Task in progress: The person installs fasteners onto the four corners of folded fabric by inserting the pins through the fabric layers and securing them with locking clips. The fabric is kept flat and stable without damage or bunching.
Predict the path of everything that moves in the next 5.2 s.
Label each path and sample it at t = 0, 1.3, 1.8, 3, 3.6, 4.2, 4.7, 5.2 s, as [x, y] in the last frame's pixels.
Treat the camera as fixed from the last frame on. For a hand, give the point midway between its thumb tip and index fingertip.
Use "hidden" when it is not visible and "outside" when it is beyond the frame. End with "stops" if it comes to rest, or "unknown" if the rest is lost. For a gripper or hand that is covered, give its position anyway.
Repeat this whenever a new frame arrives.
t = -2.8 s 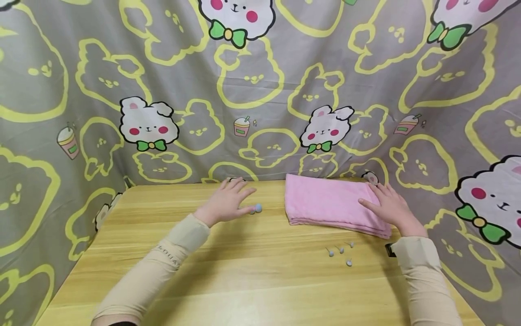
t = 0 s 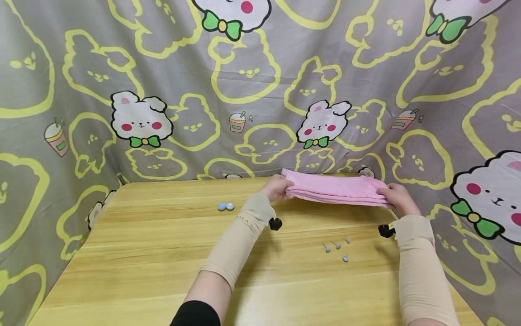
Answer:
folded pink fabric: [335, 189] [317, 180] [297, 186] [268, 234] [264, 242] [264, 248] stops
left hand: [294, 185] [265, 173] [244, 182] [209, 247] [203, 263] [199, 259] [204, 220] [209, 228]
right hand: [382, 194] [368, 173] [352, 180] [321, 224] [319, 244] [325, 236] [318, 212] [311, 219]

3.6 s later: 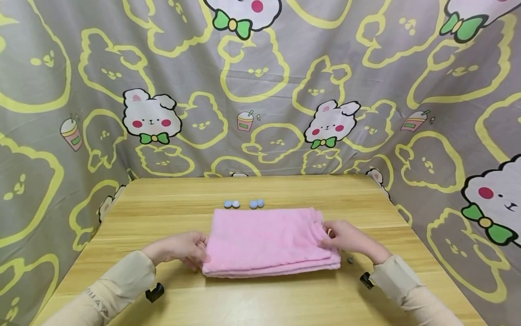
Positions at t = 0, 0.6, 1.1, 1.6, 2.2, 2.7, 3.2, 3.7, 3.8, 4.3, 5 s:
left hand: [209, 259] [205, 255] [210, 217] [215, 225] [211, 225] [209, 213] [226, 214] [270, 233] [278, 238] [303, 259] [304, 264]
right hand: [325, 244] [331, 236] [324, 212] [317, 219] [313, 212] [320, 210] [332, 225] [338, 245] [338, 247] [335, 253] [338, 254]

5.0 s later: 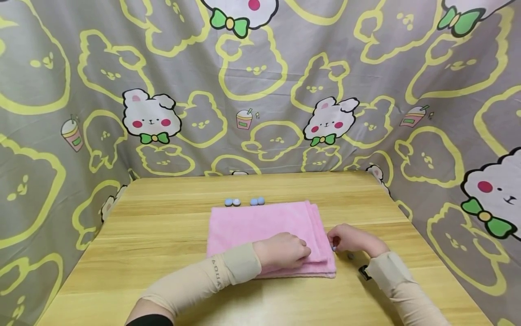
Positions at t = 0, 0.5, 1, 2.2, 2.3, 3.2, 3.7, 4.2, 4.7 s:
small blue-headed pin: [334, 247] [338, 243] [332, 238] [309, 238] [308, 238] [308, 236] hidden hidden hidden
left hand: [304, 261] [299, 251] [291, 239] [293, 240] [293, 241] [299, 246] [299, 248] [279, 227] [257, 201]
right hand: [338, 250] [340, 246] [331, 243] [310, 242] [309, 241] [308, 233] stops

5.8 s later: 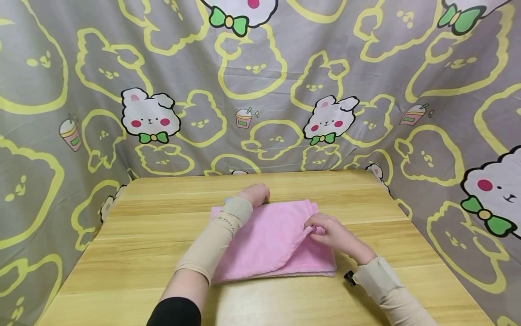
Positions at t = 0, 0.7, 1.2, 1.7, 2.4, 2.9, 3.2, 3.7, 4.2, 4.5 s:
small blue-headed pin: hidden hidden hidden hidden hidden hidden hidden hidden [303, 230] [294, 223]
round blue locking clip: hidden hidden [281, 192] [298, 211] [300, 219] [299, 223] [300, 224] [299, 224] hidden hidden
left hand: [263, 202] [267, 197] [286, 196] [302, 213] [303, 222] [304, 226] [305, 227] [306, 235] [301, 230] [287, 226]
right hand: [308, 235] [310, 235] [309, 235] [309, 235] [309, 236] [306, 235] [306, 234] [307, 232] [309, 228] [321, 220]

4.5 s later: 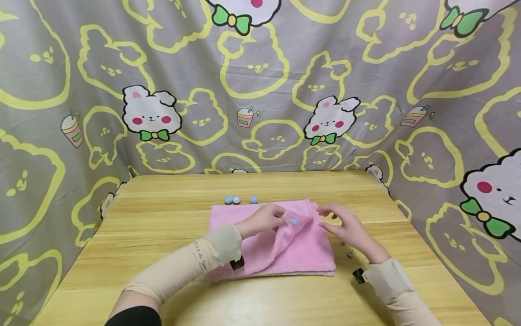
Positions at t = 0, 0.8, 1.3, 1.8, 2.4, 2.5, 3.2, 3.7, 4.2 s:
small blue-headed pin: [294, 222] [273, 219] stops
left hand: [287, 225] [266, 226] [270, 217] [291, 229] [313, 261] [315, 263] [313, 266] [309, 255] [303, 239]
right hand: [321, 220] [336, 220] [343, 220] [345, 229] [344, 242] [344, 243] [345, 247] [345, 239] [344, 235]

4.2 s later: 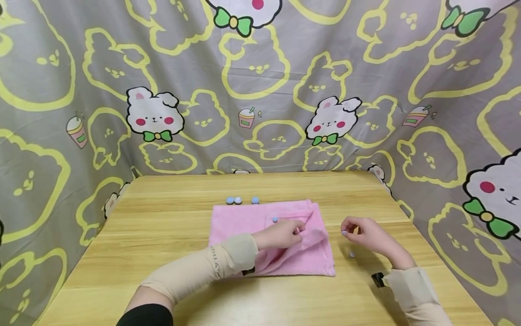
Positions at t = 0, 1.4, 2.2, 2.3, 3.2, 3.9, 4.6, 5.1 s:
small blue-headed pin: [344, 234] [320, 239] [319, 238] [319, 237] hidden hidden hidden hidden
left hand: [304, 239] [307, 235] [311, 241] [311, 241] [306, 239] [267, 200] [258, 195] [257, 198]
right hand: [345, 235] [321, 242] stops

